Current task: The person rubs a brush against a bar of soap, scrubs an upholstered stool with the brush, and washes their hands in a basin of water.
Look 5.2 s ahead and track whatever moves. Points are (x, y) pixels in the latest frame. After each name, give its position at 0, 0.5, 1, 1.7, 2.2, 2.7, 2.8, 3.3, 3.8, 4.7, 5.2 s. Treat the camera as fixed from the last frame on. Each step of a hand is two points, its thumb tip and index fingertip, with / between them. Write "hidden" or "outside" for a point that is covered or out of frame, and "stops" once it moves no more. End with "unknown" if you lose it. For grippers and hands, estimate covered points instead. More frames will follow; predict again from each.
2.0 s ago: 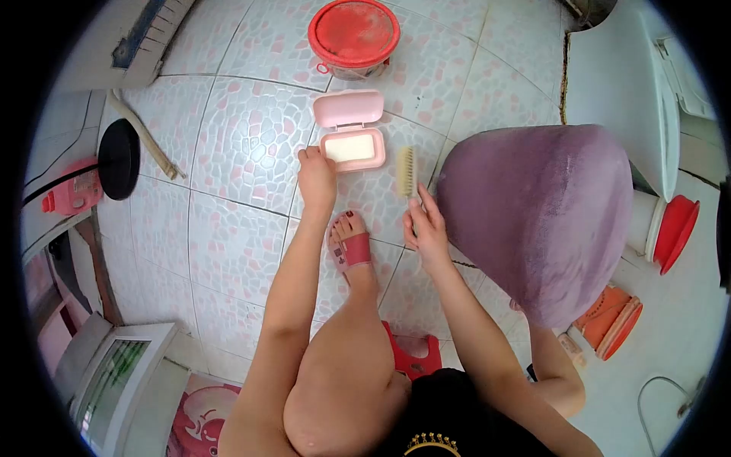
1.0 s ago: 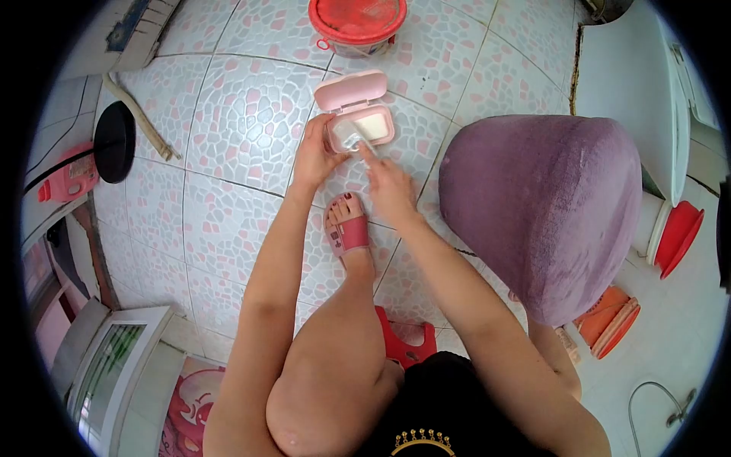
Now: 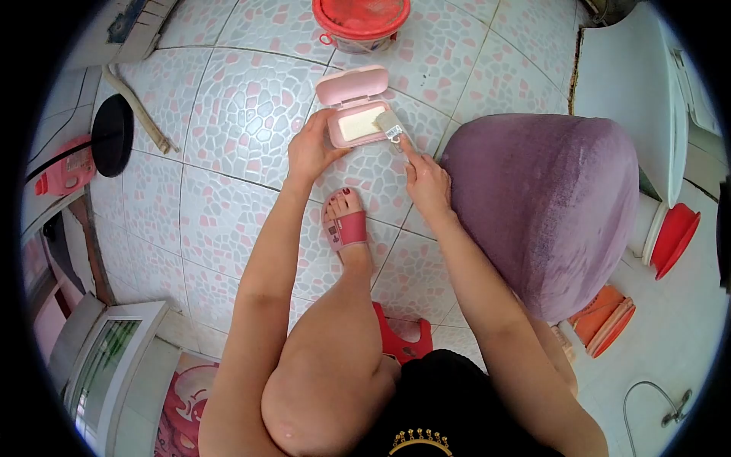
white scrub brush with long handle: (402, 144) (368, 139) (374, 149) (385, 136) (398, 137) (429, 147) (427, 150) (427, 164) (428, 173) stops
pink hinged soap box: (356, 107) (357, 107) (356, 107) (356, 108) (356, 108) (354, 102) (354, 101) (366, 93) stops
white bar of soap: (361, 123) (361, 123) (361, 123) (361, 123) (361, 123) (358, 116) (357, 115) (354, 109) (369, 114) (344, 93) (366, 105)
left hand: (348, 149)/(333, 113) (347, 150)/(333, 114) (349, 147)/(334, 114) (352, 147)/(333, 113) (351, 147)/(332, 112) (392, 140)/(381, 104) (396, 135)/(383, 103) (386, 138)/(383, 122) (369, 135)/(372, 98) (357, 91)/(355, 99) (358, 116)/(357, 106)
right hand: (408, 168)/(404, 135) (376, 165)/(370, 133) (374, 175)/(377, 140) (395, 163)/(387, 128) (408, 164)/(401, 131) (428, 169)/(435, 135) (427, 174)/(434, 140) (429, 188)/(434, 153) (423, 187)/(433, 158) (425, 186)/(440, 157) (422, 188)/(433, 159)

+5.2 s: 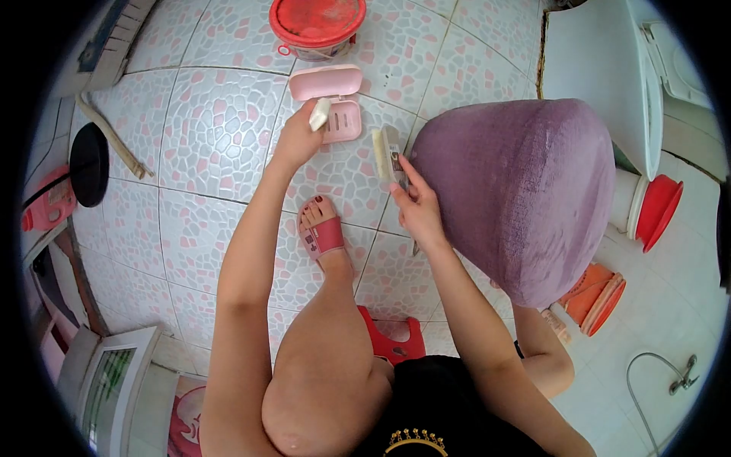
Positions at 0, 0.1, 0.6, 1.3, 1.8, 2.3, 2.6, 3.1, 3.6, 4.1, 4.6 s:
white scrub brush with long handle: (396, 174) (396, 169) (353, 124) (363, 107) (395, 137) (376, 115) (382, 136) (383, 137) (618, 250) (605, 250) (633, 282)
pink hinged soap box: (329, 103) (329, 103) (326, 100) (325, 99) (325, 101) (334, 111) (339, 132) (330, 139) (660, 284) (640, 269) (645, 275)
white bar of soap: (320, 114) (328, 118) (315, 113) (327, 116) (308, 113) (302, 124) (309, 143) (295, 158) (343, 122) (576, 255) (583, 251)
left hand: (322, 124)/(321, 114) (317, 129)/(317, 114) (315, 123)/(311, 116) (321, 134)/(312, 121) (301, 126)/(293, 115) (304, 135)/(293, 130) (310, 160)/(298, 152) (303, 174)/(296, 168) (479, 305)/(367, 185) (556, 275)/(553, 241) (570, 267)/(570, 240)
right hand: (392, 188)/(401, 159) (390, 182)/(399, 155) (365, 147)/(354, 122) (379, 125)/(372, 115) (381, 152)/(395, 149) (358, 134)/(371, 129) (363, 157)/(380, 148) (359, 167)/(373, 170) (592, 310)/(595, 323) (616, 280)/(626, 280) (639, 282)/(632, 273)

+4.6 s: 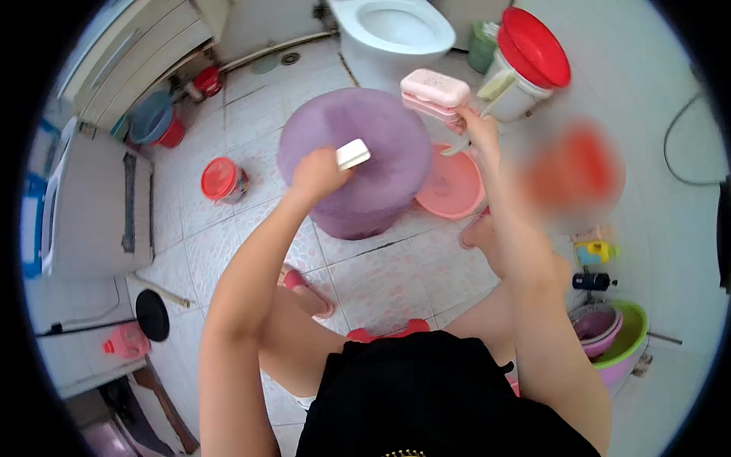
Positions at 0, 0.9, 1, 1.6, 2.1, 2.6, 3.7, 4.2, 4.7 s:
white scrub brush with long handle: (483, 109) (463, 180) (460, 178) (435, 165) (394, 128) (383, 136) stops
pink hinged soap box: (434, 95) (448, 176) (448, 176) (448, 176) (448, 176) (444, 178) (436, 182) (439, 188) (444, 176)
white bar of soap: (352, 154) (430, 125) (428, 125) (428, 130) (363, 123) (349, 132) (449, 189) (428, 183) (427, 189)
left hand: (348, 170)/(333, 161) (432, 134)/(426, 120) (432, 131)/(426, 121) (431, 135)/(425, 122) (371, 132)/(358, 124) (360, 134)/(348, 133) (457, 196)/(450, 195) (439, 186)/(434, 194) (439, 194)/(434, 200)
right hand: (456, 102)/(454, 108) (458, 189)/(465, 187) (455, 186)/(463, 184) (425, 164)/(427, 166) (388, 140)/(395, 129) (460, 178)/(463, 161) (435, 195)/(441, 194) (453, 189)/(456, 188) (448, 185)/(449, 182)

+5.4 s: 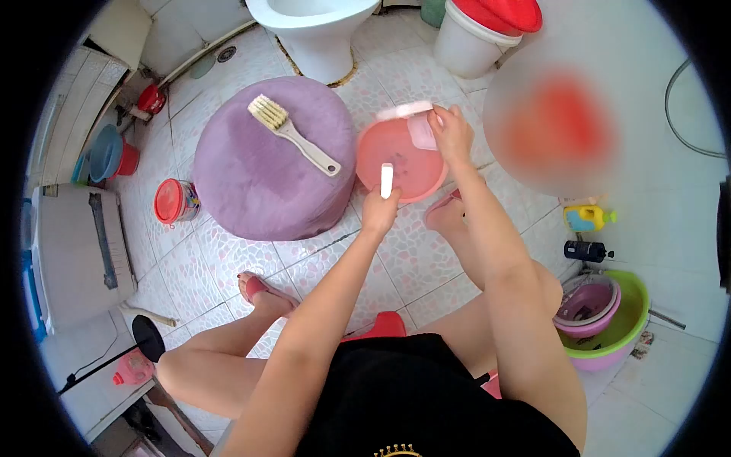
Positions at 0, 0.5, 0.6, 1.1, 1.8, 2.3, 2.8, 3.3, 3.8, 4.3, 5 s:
white scrub brush with long handle: (292, 135) (292, 135) (292, 135) (292, 135) (292, 135) (292, 135) (292, 135) (295, 120) (289, 143) (293, 152) (293, 152)
pink hinged soap box: (416, 121) (454, 106) (477, 93) (178, 105) (246, 231) (227, 231) (212, 235) stops
white bar of soap: (386, 181) (386, 178) (378, 166) (106, 206) (201, 259) (220, 242) stops
left hand: (399, 188)/(395, 198) (394, 193)/(387, 195) (382, 186)/(376, 183) (110, 230)/(116, 215) (202, 268)/(195, 264) (224, 250)/(211, 244) (194, 243)/(188, 228) (260, 167)/(233, 143) (258, 164)/(235, 142) (261, 148)/(247, 125) (404, 167)/(403, 156)
right hand: (429, 114)/(431, 108) (470, 104)/(471, 102) (497, 98)/(489, 94) (150, 134)/(158, 136) (228, 233)/(237, 231) (218, 240)/(219, 230) (224, 208)/(219, 186) (296, 140)/(306, 122) (271, 153)/(289, 140) (401, 146)/(394, 148) (411, 162)/(405, 162)

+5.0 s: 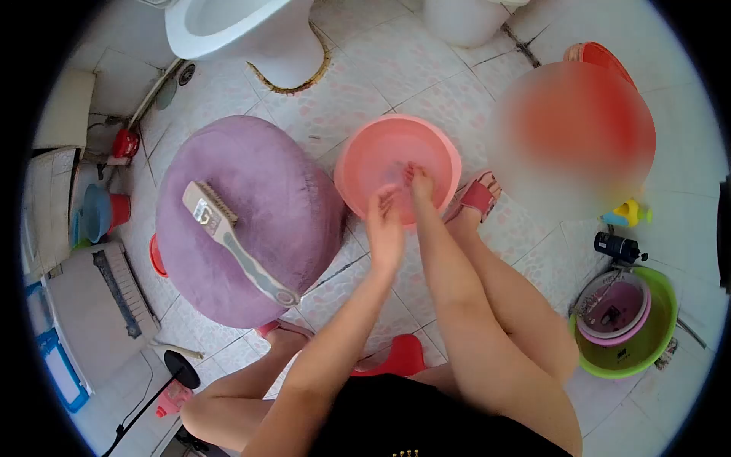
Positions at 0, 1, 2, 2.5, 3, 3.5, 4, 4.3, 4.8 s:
white scrub brush with long handle: (230, 240) (230, 240) (197, 247) (186, 187) (222, 195) (218, 274) (211, 156) (200, 251) (232, 283)
left hand: (396, 204)/(393, 187) (158, 190)/(171, 147) (202, 266)/(174, 250) (205, 265)/(175, 249) (209, 267)/(179, 251) (208, 267)/(178, 250) (209, 265)/(178, 250) (207, 268)/(176, 252) (213, 273)/(191, 248)
right hand: (413, 163)/(406, 164) (158, 190)/(162, 193) (212, 252)/(196, 226) (196, 192)/(187, 164) (236, 198)/(222, 172) (238, 278)/(212, 256) (219, 160)/(218, 133) (216, 257)/(201, 232) (251, 283)/(226, 263)

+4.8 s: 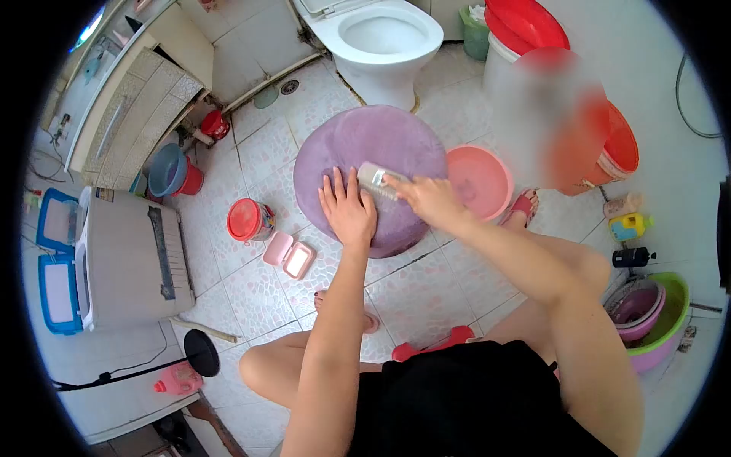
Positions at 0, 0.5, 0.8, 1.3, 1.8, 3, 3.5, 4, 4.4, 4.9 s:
white scrub brush with long handle: (395, 186) (409, 123) (415, 182) (435, 158) (443, 148) (452, 156) (450, 190) (439, 132) (428, 201) (415, 147)
left hand: (362, 192)/(351, 169) (364, 188)/(354, 167) (362, 188)/(353, 167) (392, 184)/(383, 160) (398, 181)/(388, 158) (399, 182)/(392, 159) (399, 181)/(395, 158) (402, 180)/(397, 156) (393, 183)/(381, 160) (401, 182)/(384, 159)
right hand: (404, 194)/(388, 177) (406, 133)/(401, 119) (415, 198)/(408, 176) (434, 169)/(430, 151) (439, 158)/(437, 142) (445, 165)/(452, 146) (443, 202)/(450, 176) (431, 133)/(438, 115) (421, 218)/(424, 188) (412, 161)/(408, 136)

